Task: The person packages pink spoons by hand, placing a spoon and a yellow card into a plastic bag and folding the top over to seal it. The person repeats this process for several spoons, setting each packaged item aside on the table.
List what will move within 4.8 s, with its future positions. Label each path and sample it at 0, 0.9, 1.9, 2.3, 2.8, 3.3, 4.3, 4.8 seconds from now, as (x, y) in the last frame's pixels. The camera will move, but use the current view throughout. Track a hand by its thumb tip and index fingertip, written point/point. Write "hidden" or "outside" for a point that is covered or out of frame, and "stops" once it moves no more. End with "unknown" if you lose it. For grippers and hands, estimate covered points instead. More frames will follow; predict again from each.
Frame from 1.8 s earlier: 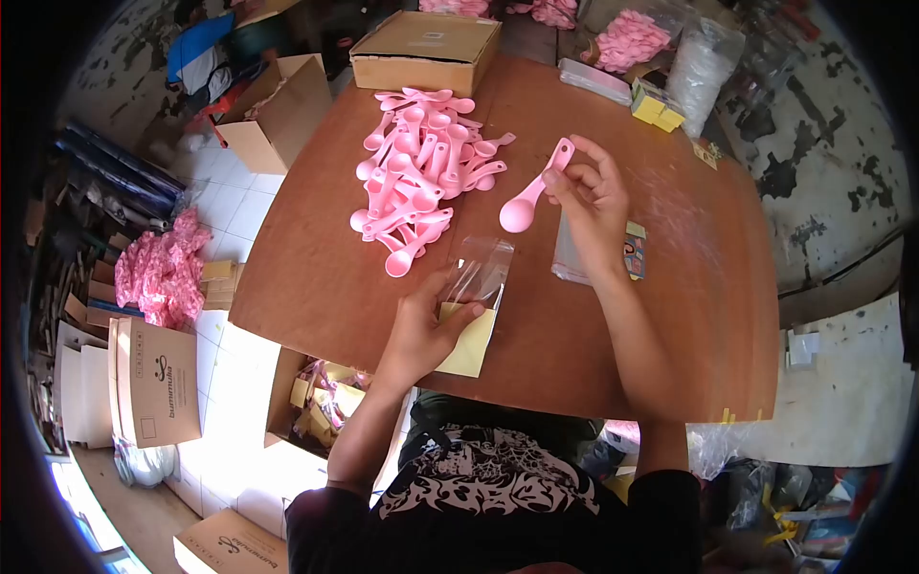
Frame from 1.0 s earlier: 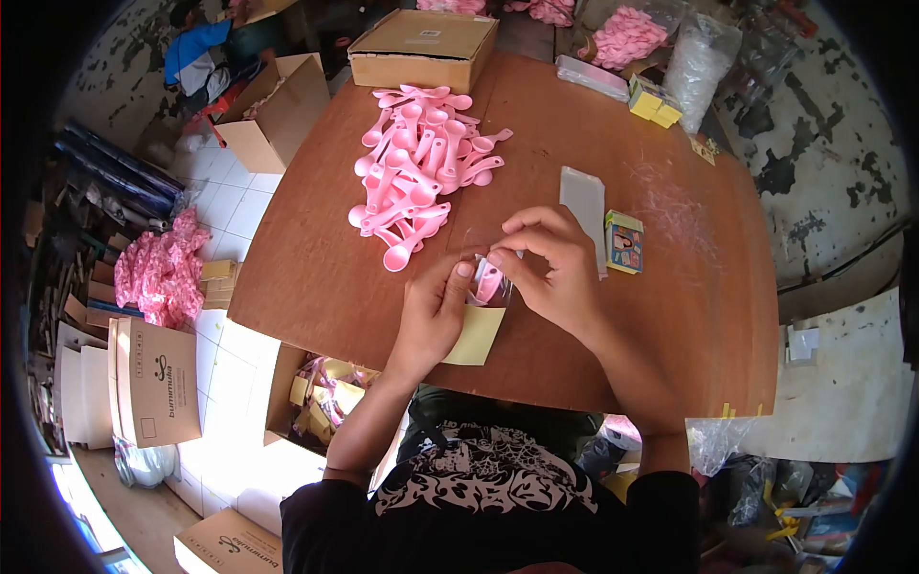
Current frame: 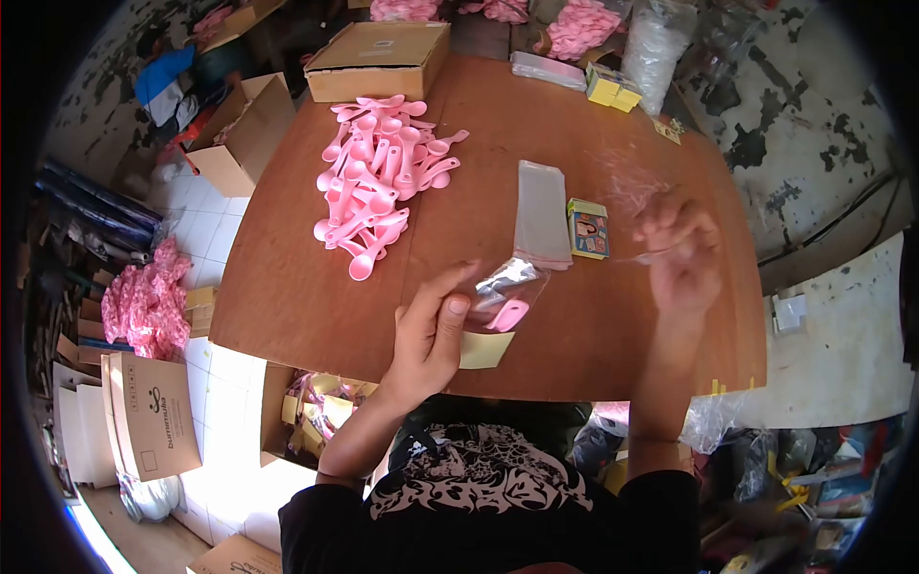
pink plastic spoon: (505, 317) (520, 293) (495, 297) (495, 296) (493, 290) (485, 315) hidden hidden
clear plastic bag with yellow card: (492, 319) (512, 298) (490, 325) (489, 325) (483, 320) (473, 343) hidden hidden
left hand: (458, 292)/(470, 262) (523, 330)/(508, 250) (467, 286)/(472, 277) (454, 291)/(475, 284) (465, 296)/(470, 277) (480, 345)/(485, 317) (402, 442)/(415, 433) (490, 325)/(505, 308)
right hand: (680, 243)/(675, 234) (535, 275)/(540, 268) (515, 288)/(507, 281) (521, 293)/(506, 289) (504, 312)/(501, 288) (498, 342)/(496, 316) (554, 250)/(559, 247) (560, 248)/(561, 248)

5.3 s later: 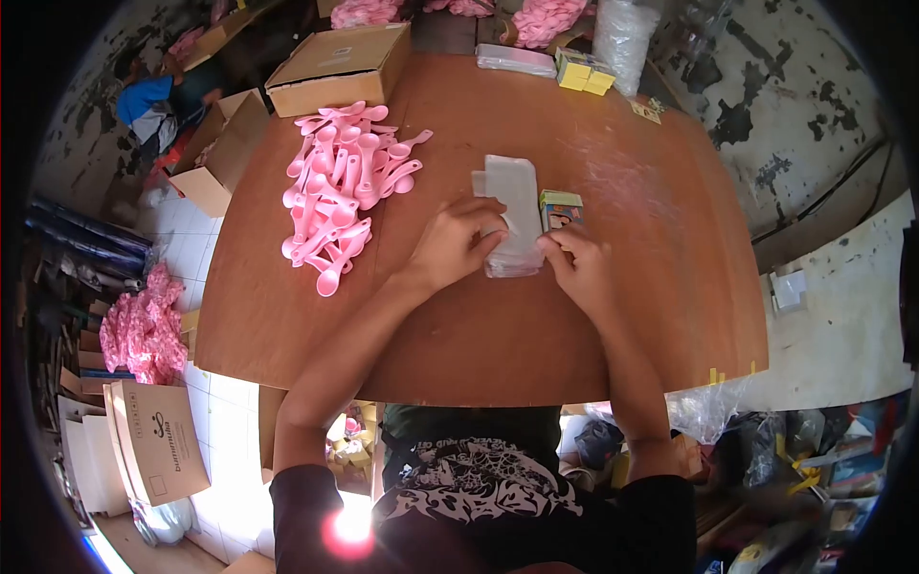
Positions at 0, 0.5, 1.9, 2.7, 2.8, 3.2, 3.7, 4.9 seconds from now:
clear plastic bag: (508, 230) (487, 213) (489, 240) (433, 301) (427, 290) (429, 272) (436, 275) (446, 253)
yellow card: (563, 215) (568, 220) (483, 268) (425, 322) (425, 308) (430, 293) (434, 297) (444, 285)
pink plastic spoon: hidden hidden hidden (366, 210) (420, 166) (494, 192) (452, 235) (461, 247)
left hand: (495, 232)/(504, 221) (474, 199)/(472, 189) (499, 233)/(502, 208) (455, 308)/(468, 282) (454, 293)/(465, 264) (451, 268)/(454, 245) (443, 226)/(459, 240) (427, 222)/(439, 196)
right hand: (542, 244)/(546, 238) (583, 224)/(585, 212) (498, 255)/(490, 246) (399, 192)/(392, 182) (461, 150)/(455, 145) (526, 159)/(520, 160) (473, 202)/(473, 192) (647, 149)/(639, 150)

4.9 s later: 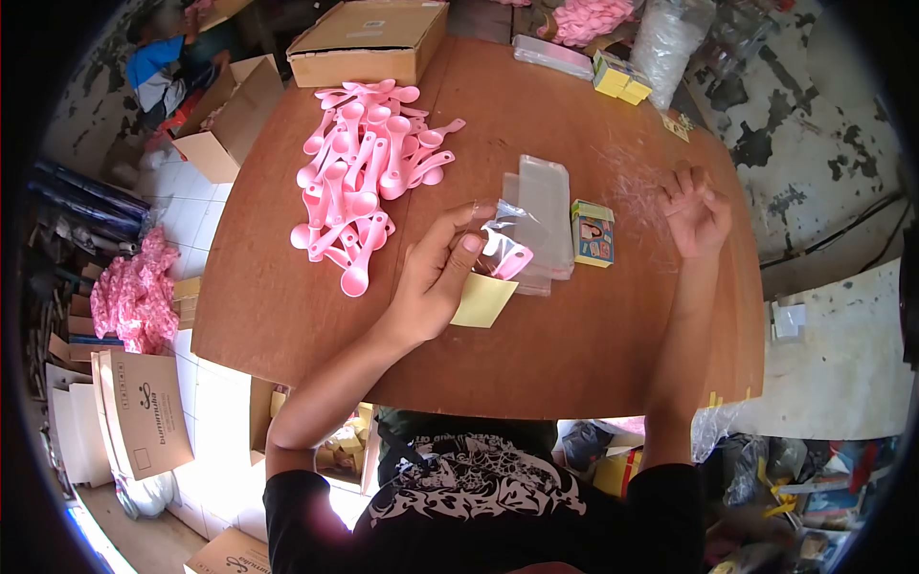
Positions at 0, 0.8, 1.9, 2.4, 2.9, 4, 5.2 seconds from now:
clear plastic bag: (492, 270) (488, 232) (506, 285) (501, 296) (497, 298) (321, 430) hidden
yellow card: (482, 301) hidden (506, 296) (500, 302) (496, 302) (321, 433) hidden
pink plastic spoon: (510, 265) (495, 234) (522, 259) (518, 263) (517, 264) hidden hidden
clear plastic bag: hidden hidden hidden hidden hidden (531, 237) (507, 289)
left hand: (478, 235)/(490, 205) (499, 269)/(462, 162) (488, 247)/(496, 238) (478, 257)/(492, 250) (479, 258)/(492, 251) (320, 451)/(304, 423) (517, 297)/(517, 284)
right hand: (698, 184)/(690, 183) (510, 202)/(513, 201) (543, 253)/(534, 244) (538, 270)/(530, 266) (531, 279)/(528, 267) (529, 277)/(535, 269) (589, 265)/(591, 248)

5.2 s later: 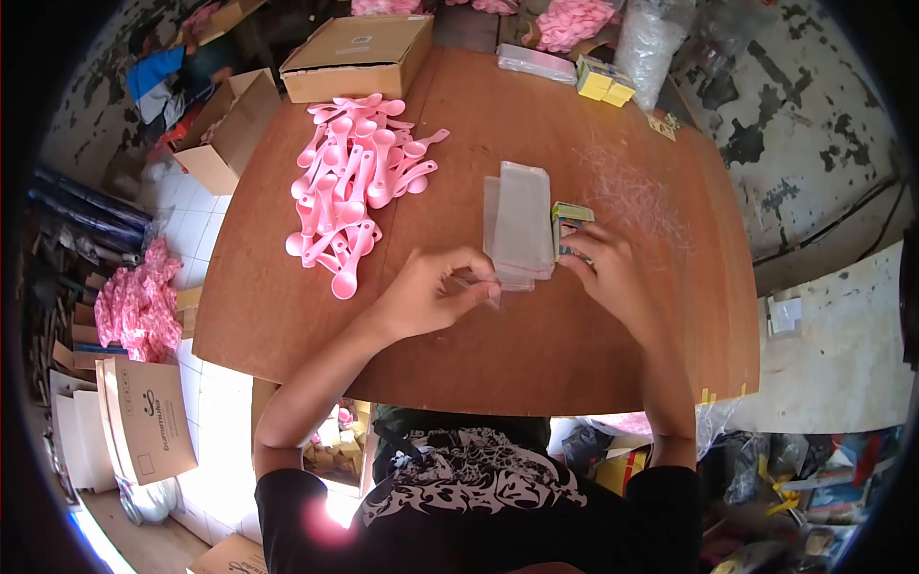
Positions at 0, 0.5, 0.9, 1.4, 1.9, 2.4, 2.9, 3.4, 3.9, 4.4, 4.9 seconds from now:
clear plastic bag: (480, 287) (464, 264) (479, 270) (489, 287) (487, 286) (364, 340) (382, 309) (449, 308) (456, 315) (454, 316) (474, 330)
yellow card: (573, 232) (573, 237) (535, 215) (499, 279) (426, 327) (363, 368) (377, 337) (445, 322) (450, 336) (450, 341) (471, 342)
pink plastic spoon: (355, 260) (355, 260) (355, 260) (355, 260) (355, 260) (348, 261) (428, 185) (497, 251) (488, 261) (473, 292) (480, 325)
left hand: (490, 294)/(490, 282) (472, 245)/(477, 224) (486, 275)/(497, 253) (496, 286)/(503, 266) (480, 285)/(489, 262) (368, 346)/(355, 303) (383, 313)/(370, 272) (460, 305)/(454, 250) (474, 302)/(470, 255) (450, 270)/(463, 250) (468, 309)/(473, 300)
right hand: (563, 263)/(564, 247) (594, 246)/(592, 233) (584, 206)/(573, 206) (531, 259)/(530, 247) (485, 302)/(472, 293) (370, 253)/(345, 246) (439, 188)/(430, 180) (511, 229)/(503, 215) (500, 232)/(494, 215) (476, 275)/(479, 261) (493, 294)/(494, 274)

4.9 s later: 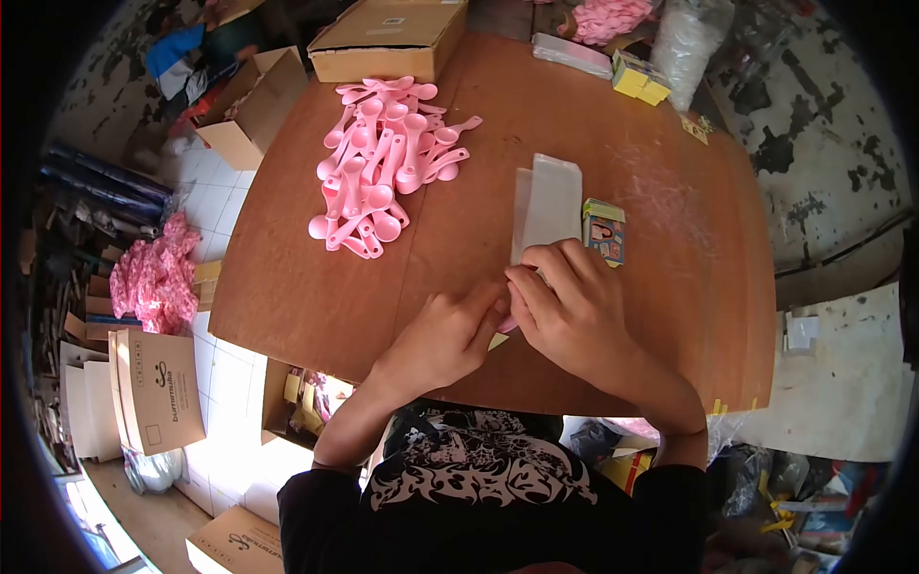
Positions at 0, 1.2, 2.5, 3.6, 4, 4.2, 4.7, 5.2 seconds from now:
clear plastic bag: (501, 329) (526, 312) (477, 302) (474, 311) (357, 427) (313, 416) hidden hidden
yellow card: (497, 340) (520, 333) (476, 319) (474, 319) (354, 433) (313, 420) hidden hidden
pink plastic spoon: (507, 323) (548, 300) (492, 279) (490, 277) hidden hidden hidden hidden
clear plastic bag: hidden hidden hidden hidden hidden (548, 214) (550, 230) (516, 303)
left hand: (496, 305)/(502, 297) (507, 280)/(515, 230) (455, 269)/(460, 263) (461, 299)/(459, 280) (348, 429)/(350, 401) (309, 431)/(304, 406) (490, 323)/(504, 293) (508, 312)/(508, 305)
right hand: (524, 293)/(526, 274) (597, 260)/(586, 235) (497, 273)/(490, 268) (490, 301)/(490, 278) (534, 275)/(534, 268) (543, 259)/(543, 249) (558, 249)/(555, 248) (605, 259)/(608, 244)

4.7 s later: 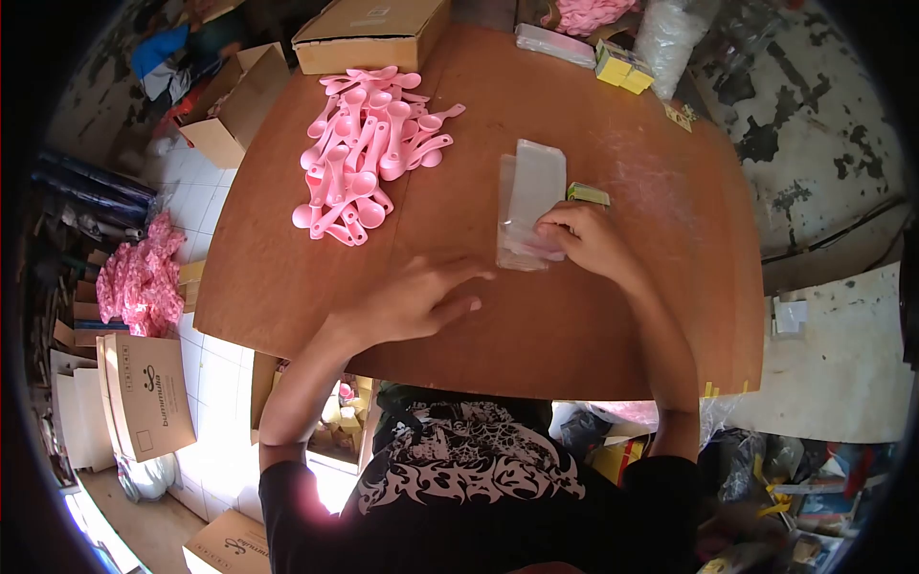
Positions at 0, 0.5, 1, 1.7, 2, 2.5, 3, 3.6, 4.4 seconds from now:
clear plastic bag: (536, 212) (503, 282) (454, 273) (458, 300) (468, 298) (472, 288) (414, 283) (425, 285) (477, 295)
yellow card: (588, 217) (588, 217) (595, 217) (510, 260) (485, 291) (473, 314) (414, 316) (423, 319) (468, 324)
pink plastic spoon: hidden hidden hidden hidden hidden hidden (406, 132) (475, 198) (514, 214)
left hand: (477, 304)/(491, 273) (496, 292)/(495, 284) (460, 249)/(459, 228) (488, 282)/(493, 262) (495, 274)/(501, 256) (489, 274)/(495, 238) (414, 279)/(405, 245) (428, 286)/(421, 247) (474, 283)/(479, 281)
right hand: (544, 231)/(541, 230) (591, 239)/(594, 224) (612, 224)/(614, 214) (544, 234)/(544, 226) (514, 266)/(510, 258) (487, 286)/(472, 279) (391, 131)/(400, 121) (498, 204)/(480, 192) (522, 196)/(515, 193)

